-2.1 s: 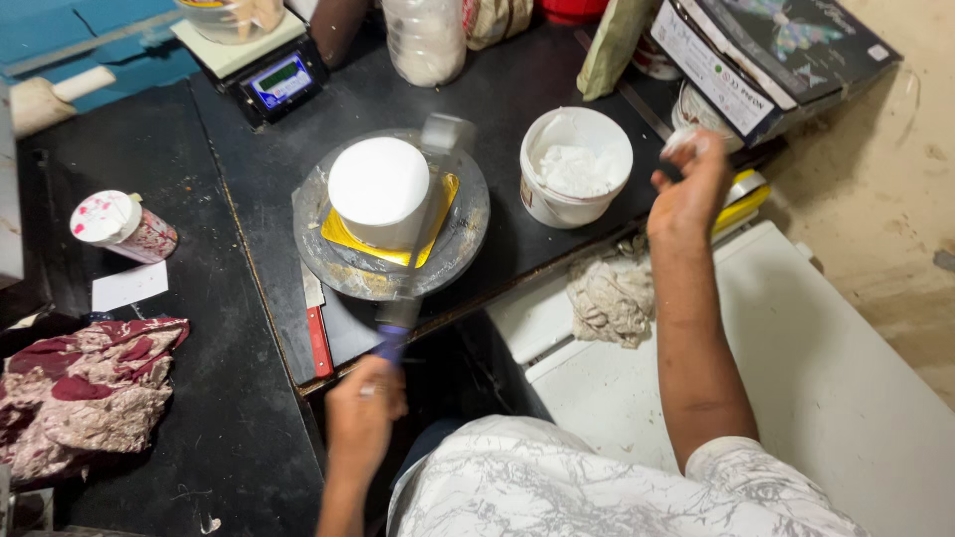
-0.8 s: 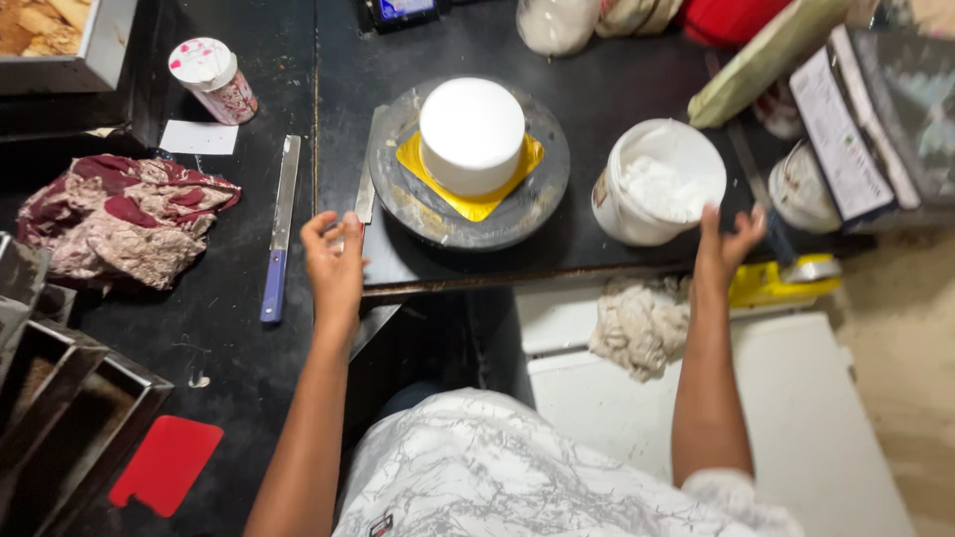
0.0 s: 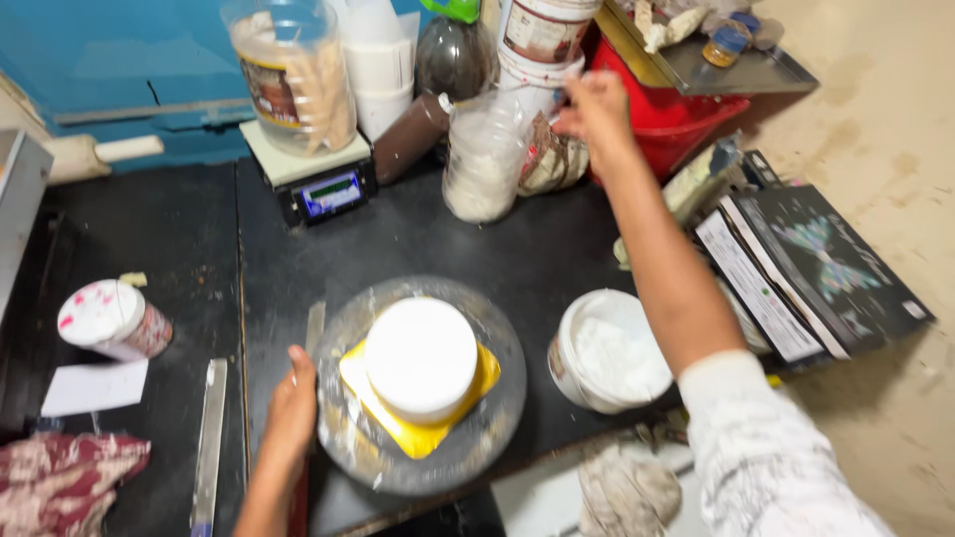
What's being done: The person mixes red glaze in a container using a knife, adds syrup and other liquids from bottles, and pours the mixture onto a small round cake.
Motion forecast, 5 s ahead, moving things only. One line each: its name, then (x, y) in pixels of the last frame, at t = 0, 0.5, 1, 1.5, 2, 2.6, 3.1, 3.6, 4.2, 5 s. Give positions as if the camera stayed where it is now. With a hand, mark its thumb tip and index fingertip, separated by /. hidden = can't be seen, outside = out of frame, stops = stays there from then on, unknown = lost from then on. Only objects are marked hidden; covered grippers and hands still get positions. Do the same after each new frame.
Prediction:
lidded white bucket with brown label: (545, 22) (558, 5) (340, 166) (197, 235) (189, 236) stops
white bucket of red glaze: (537, 82) (537, 82) (537, 82) (542, 87) (590, 84) (665, 488) (628, 455) (559, 361) (586, 385) (586, 385)
red-stained white lid: hidden hidden (539, 41) (543, 65) (606, 55) (689, 492) (644, 457) (565, 358) (593, 381) (593, 381)
grey turntable with white cake: (419, 383) (408, 364) (408, 364) (408, 364) (408, 364) (408, 364) (408, 364) (395, 378) (361, 374) (364, 382)
clear plastic jar of white powder: (485, 157) (485, 157) (485, 157) (485, 157) (485, 157) (485, 157) (485, 157) (485, 157) (509, 160) (449, 178)
brown cocoa packet: (552, 157) (552, 157) (552, 157) (552, 157) (552, 157) (552, 157) (552, 157) (552, 157) (552, 157) (569, 172)
left hand: (296, 353)/(335, 366) (285, 280)/(276, 279) (293, 154)/(301, 179) (184, 220)/(196, 248) (244, 233)/(225, 228) (566, 442)/(542, 400) (578, 406)/(568, 384) (270, 392)/(318, 404) (233, 350)/(275, 349) (233, 342)/(266, 357)
right hand: (571, 77)/(582, 82) outside (434, 136)/(435, 123) (565, 71)/(560, 82) (661, 85)/(649, 87) outside/(728, 517) (690, 524)/(682, 514) (605, 386)/(634, 382) (508, 174)/(530, 161) (553, 152)/(572, 113)

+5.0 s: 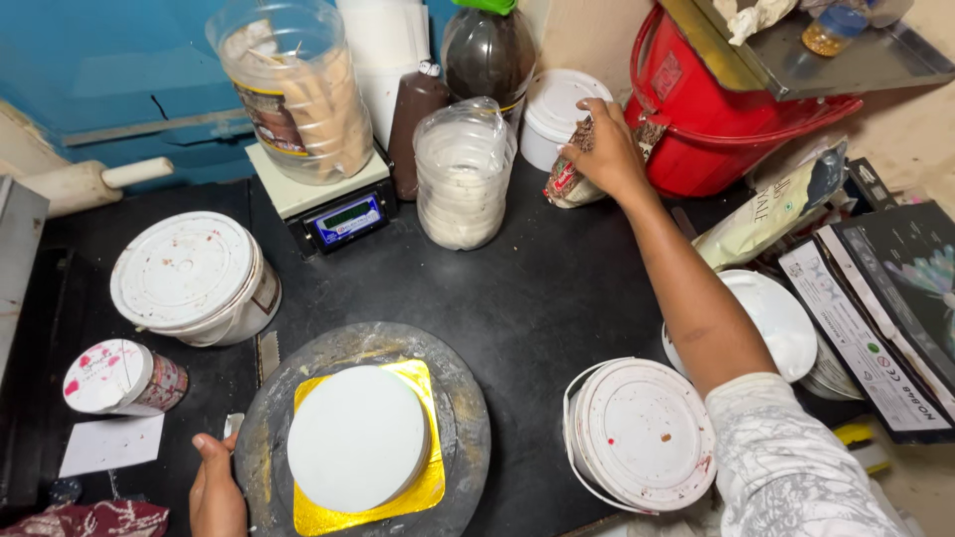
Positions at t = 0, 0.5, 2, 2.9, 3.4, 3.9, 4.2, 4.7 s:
white bucket of red glaze: (639, 433) (639, 433) (639, 433) (639, 433) (639, 433) (639, 433) (606, 426) (594, 429)
red-stained white lid: (648, 433) (648, 433) (648, 433) (648, 433) (648, 433) (648, 433) (615, 424) (601, 421)
white syrup tub with blue label: (561, 119) (561, 119) (547, 187) (495, 330) (508, 319) stops
plain white lid: (566, 101) (566, 101) (552, 160) (492, 328) (562, 231) (512, 253) hidden hidden
grey turntable with white cake: (363, 440) (327, 454) stops
brown cocoa packet: (585, 167) (571, 176) (598, 238) stops
left hand: (198, 435)/(246, 434) (95, 427)/(110, 423) (508, 409)/(501, 358) (474, 341)/(497, 347) (467, 348)/(484, 345) (488, 359)/(500, 362) (530, 458)/(533, 457) (545, 500)/(532, 462)
right hand: (559, 153)/(580, 99) (601, 168)/(587, 157) (599, 171)/(583, 167) (497, 390)/(503, 365) (582, 194)/(583, 194) (576, 252)/(581, 247) outside/(584, 516) outside/(560, 514)

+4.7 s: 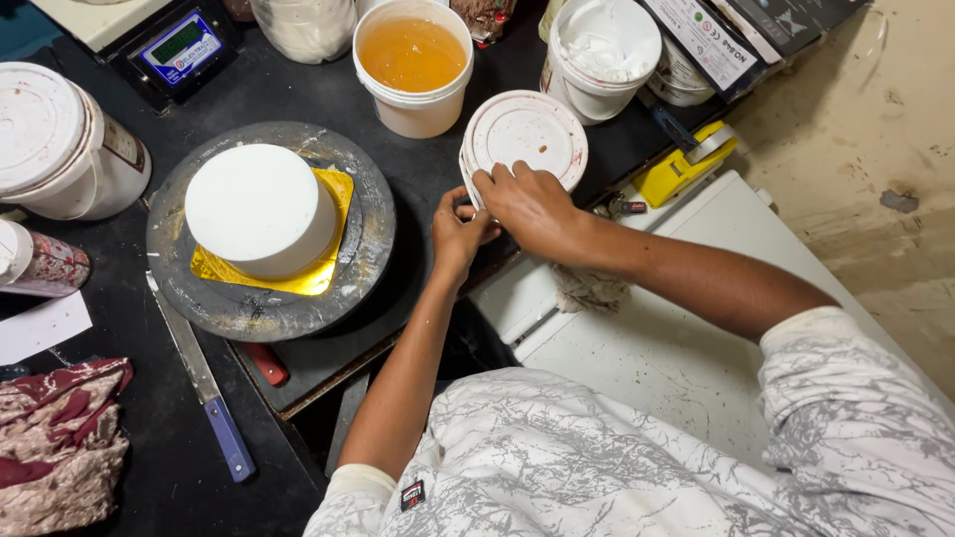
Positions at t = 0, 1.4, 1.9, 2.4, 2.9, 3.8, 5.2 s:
white bucket of red glaze: (521, 152) (516, 151) (516, 151) (513, 157) (554, 141) (497, 167) (497, 167)
red-stained white lid: (525, 143) (593, 150) (585, 158) stops
white syrup tub with blue label: (413, 67) (436, 77) (451, 55) (472, 23) outside (516, 5) hidden
left hand: (488, 209)/(472, 190) (410, 45)/(413, 59) unknown
right hand: (512, 212)/(492, 182) (628, 182)/(634, 174) (632, 148)/(632, 150) (570, 168)/(566, 167) (608, 162)/(606, 156) (594, 176)/(590, 172) (508, 303)/(487, 295)

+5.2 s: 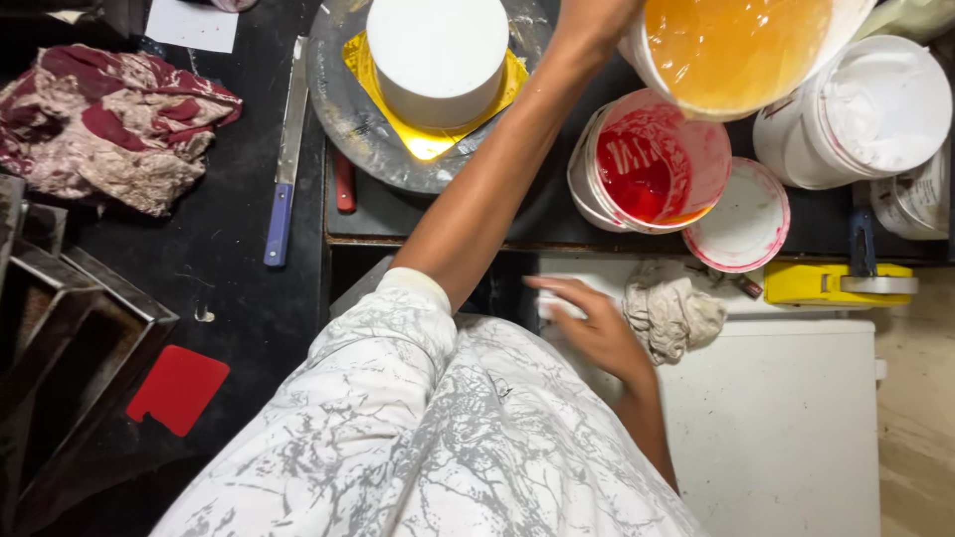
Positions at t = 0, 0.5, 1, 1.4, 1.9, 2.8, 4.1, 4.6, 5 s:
blue-handled palette knife: (288, 155) (288, 155) (333, 209) (709, 350) (846, 128) (764, 146) (715, 249) (860, 130) (888, 147)
white syrup tub with blue label: hidden (759, 40) (730, 40) (733, 19) (763, 5) (768, 20) (743, 23) (756, 15) (733, 18)
right hand: (555, 307)/(544, 287) (265, 254)/(279, 213) (389, 280)/(390, 256) (708, 396)/(708, 384) (840, 198)/(882, 167) (779, 217)/(808, 187) (726, 272)/(745, 246) (828, 215)/(868, 182) (854, 235)/(894, 204)

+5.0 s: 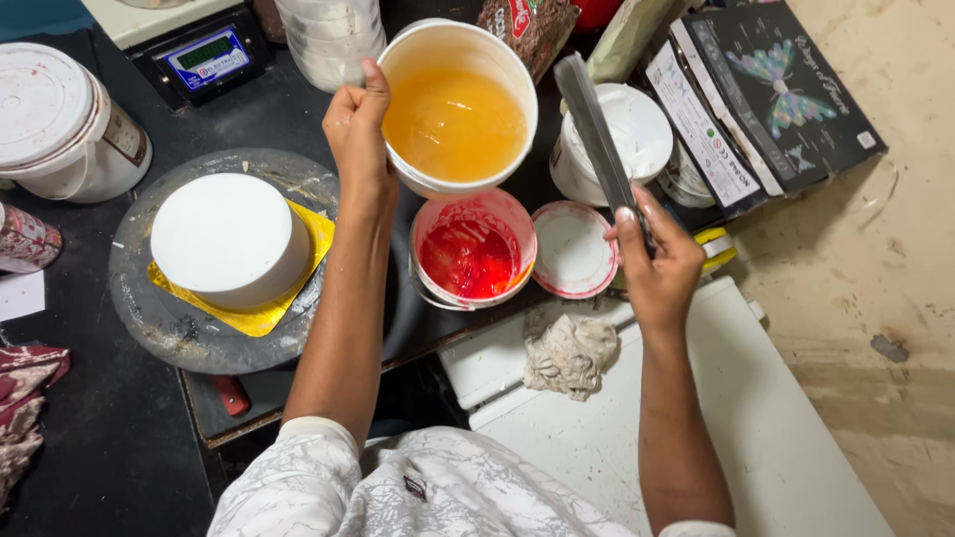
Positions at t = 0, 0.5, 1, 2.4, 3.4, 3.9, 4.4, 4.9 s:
blue-handled palette knife: (604, 152) (624, 263) (650, 289) (659, 241) (660, 205) (653, 208) (656, 251) (626, 316)
red-stained white lid: (573, 249) (573, 249) (585, 259) (402, 60) (425, 117) stops
white syrup tub with blue label: (455, 109) (395, 115) (424, 140) stops
plain white lid: hidden hidden (447, 22) (447, 22) (456, 13) outside (457, 60) (390, 29)
left hand: (367, 67)/(371, 113) (367, 84)/(372, 108) (547, 231)/(532, 207) (432, 99)/(434, 81) (465, 17)/outside outside (424, 86)/(448, 25) (407, 64)/outside
right hand: (619, 219)/(630, 187) (605, 281)/(621, 272) (608, 294)/(629, 301) (607, 246)/(619, 247) (622, 225)/(623, 222) (621, 224)/(616, 225) (619, 266)/(618, 262) (598, 321)/(593, 326)

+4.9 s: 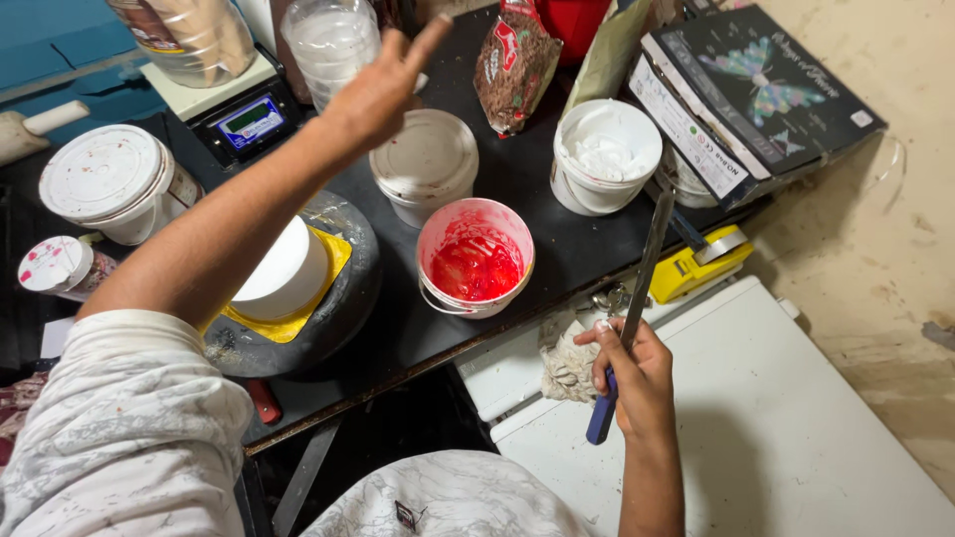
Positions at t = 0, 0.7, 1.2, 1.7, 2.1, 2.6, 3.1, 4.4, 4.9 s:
blue-handled palette knife: (633, 316) (495, 210) (488, 182) (500, 172) (511, 160) (664, 89) (716, 167) (619, 228) (562, 338)
red-stained white lid: (424, 152) (424, 152) (424, 152) (444, 140) (455, 131) (451, 104) (475, 15) hidden (391, 32)
white syrup tub with blue label: (425, 176) (425, 176) (425, 176) (446, 159) (457, 151) (452, 120) (476, 33) hidden (394, 61)
plain white lid: (388, 88) (316, 59) (225, 167) (91, 305) (115, 362) (148, 443) stops
left hand: (408, 108)/(449, 30) outside/(241, 8) (168, 136)/(158, 121) outside unknown
right hand: (604, 323)/(601, 329) (475, 172)/(473, 163) (457, 166)/(457, 157) (469, 168)/(471, 162) (492, 133)/(499, 127) (607, 117)/(612, 113) (653, 190)/(648, 192) (610, 250)/(623, 227) (549, 344)/(560, 314)

